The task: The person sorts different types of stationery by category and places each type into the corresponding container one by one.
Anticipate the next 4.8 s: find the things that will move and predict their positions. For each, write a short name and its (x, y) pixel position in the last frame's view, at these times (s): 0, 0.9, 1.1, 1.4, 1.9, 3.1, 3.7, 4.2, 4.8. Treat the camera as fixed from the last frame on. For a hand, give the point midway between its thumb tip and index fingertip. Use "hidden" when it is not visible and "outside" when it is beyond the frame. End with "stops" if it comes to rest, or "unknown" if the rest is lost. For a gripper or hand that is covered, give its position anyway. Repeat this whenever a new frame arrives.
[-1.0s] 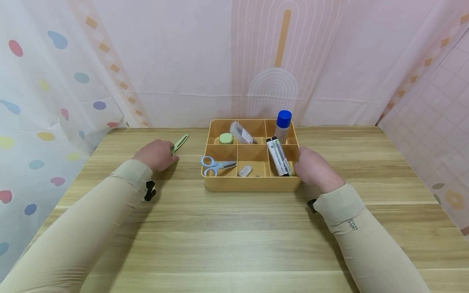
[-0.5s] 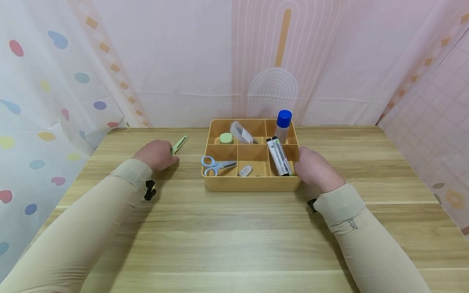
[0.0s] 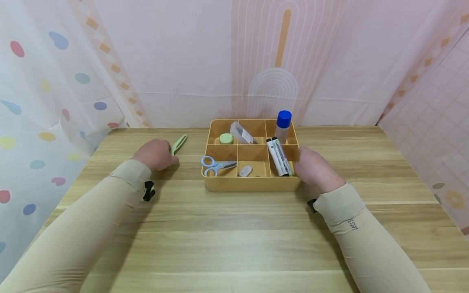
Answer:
light green scissors: (177, 146) (175, 139) (175, 137) (177, 137) (182, 136) (200, 148) (206, 152) (209, 155) (212, 157)
left hand: (163, 160) (162, 154) (163, 153) (163, 152) (169, 152) (185, 160) (190, 163) (193, 165) (195, 167)

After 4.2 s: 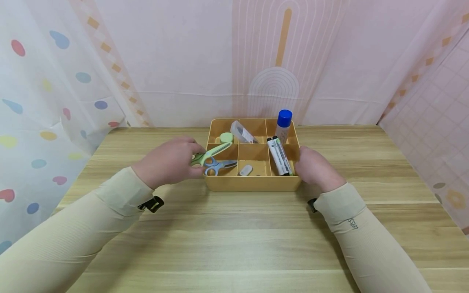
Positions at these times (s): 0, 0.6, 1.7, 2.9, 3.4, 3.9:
light green scissors: (210, 154) (212, 156) (216, 158) (219, 162) (219, 164) hidden
left hand: (193, 164) (195, 166) (199, 166) (204, 166) (207, 166) unknown

